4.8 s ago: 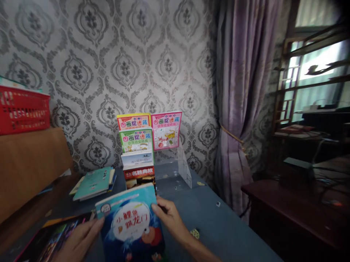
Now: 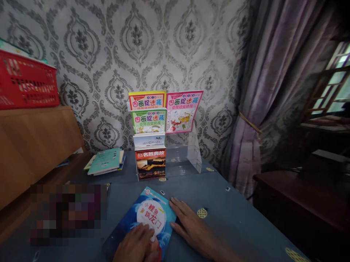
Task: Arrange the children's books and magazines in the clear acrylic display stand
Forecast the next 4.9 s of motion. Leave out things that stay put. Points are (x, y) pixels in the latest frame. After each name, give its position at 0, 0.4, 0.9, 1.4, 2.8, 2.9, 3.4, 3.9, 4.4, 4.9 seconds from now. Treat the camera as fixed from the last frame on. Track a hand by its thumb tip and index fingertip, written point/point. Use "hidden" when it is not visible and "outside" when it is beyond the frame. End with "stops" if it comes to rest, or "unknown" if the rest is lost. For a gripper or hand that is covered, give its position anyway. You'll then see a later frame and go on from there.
blue carp storybook: (143, 231) (153, 212) stops
left hand: (151, 249)/(155, 233) (134, 143)/(133, 140) (139, 136)/(135, 143) (140, 136)/(137, 139) (140, 139)/(135, 142) (141, 140)/(135, 142) (140, 147)/(140, 147) (140, 148)/(140, 146) (139, 149)/(138, 147) (133, 124)/(130, 124)
right hand: (170, 224)/(166, 204) (168, 144)/(166, 140) (158, 134)/(161, 140) (159, 134)/(154, 136) (160, 139)/(165, 149) (160, 139)/(165, 150) (160, 143)/(164, 147) (164, 145)/(164, 148) (166, 145)/(165, 149) (168, 139)/(164, 143)

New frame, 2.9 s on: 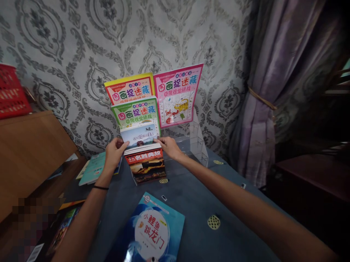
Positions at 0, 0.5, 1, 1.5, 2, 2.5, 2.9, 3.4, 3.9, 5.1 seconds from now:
left hand: (129, 142)/(124, 144) (128, 151)/(130, 150) (128, 152)/(130, 149) (129, 153)/(128, 150) (114, 125)/(114, 124) (123, 118)/(121, 125) (114, 103)/(115, 109) (119, 99)/(122, 104) (122, 103)/(126, 103) unknown
right hand: (152, 138)/(161, 149) (155, 141)/(159, 146) (160, 144)/(160, 147) (161, 143)/(161, 148) (162, 136)/(158, 141) (161, 128)/(155, 128) (161, 129)/(154, 128) (160, 130)/(155, 128) stops

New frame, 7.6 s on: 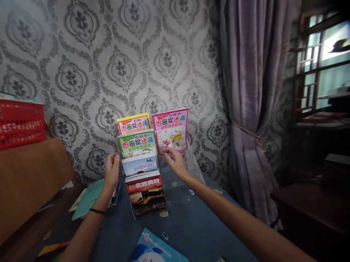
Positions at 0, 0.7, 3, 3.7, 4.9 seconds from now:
left hand: (118, 154)/(118, 154) (109, 159)/(111, 160) (129, 135)/(133, 134) (121, 143)/(124, 146) (122, 134)/(121, 136)
right hand: (165, 154)/(161, 151) (164, 139)/(160, 133) (174, 121)/(174, 128) (187, 125)/(186, 125) (162, 140)/(156, 137)

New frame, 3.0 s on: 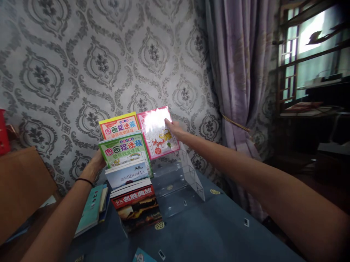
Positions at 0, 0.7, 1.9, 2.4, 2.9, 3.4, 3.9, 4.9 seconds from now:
blue carp storybook: (143, 257) (143, 257) (143, 257) (143, 257) (143, 257) outside outside outside
left hand: (113, 139)/(119, 138) (104, 149)/(108, 152) (104, 139)/(105, 140) (111, 145)/(113, 141) (108, 144)/(108, 146) outside/(112, 252) outside outside
right hand: (164, 120)/(164, 127) (178, 123)/(177, 124) (151, 142)/(145, 140) (148, 142)/(144, 141) (154, 147)/(148, 143) outside outside outside

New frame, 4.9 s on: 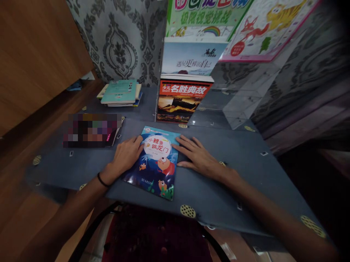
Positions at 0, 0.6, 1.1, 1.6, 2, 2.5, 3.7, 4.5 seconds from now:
blue carp storybook: (153, 161) (155, 159) (160, 155) (157, 155) (153, 161) (150, 156) (155, 159) (152, 155)
left hand: (146, 144)/(143, 145) (143, 145)/(142, 145) (144, 155)/(141, 155) (144, 154)/(142, 154) (155, 164)/(153, 152) (164, 182)/(163, 163) (164, 166)/(158, 172) (144, 135)/(142, 134)
right hand: (175, 165)/(169, 147) (169, 201)/(151, 190) (143, 220)/(135, 191) (180, 196)/(182, 170) (173, 207)/(162, 193) (180, 150)/(175, 139) (190, 146)/(188, 133) (181, 141)/(177, 133)

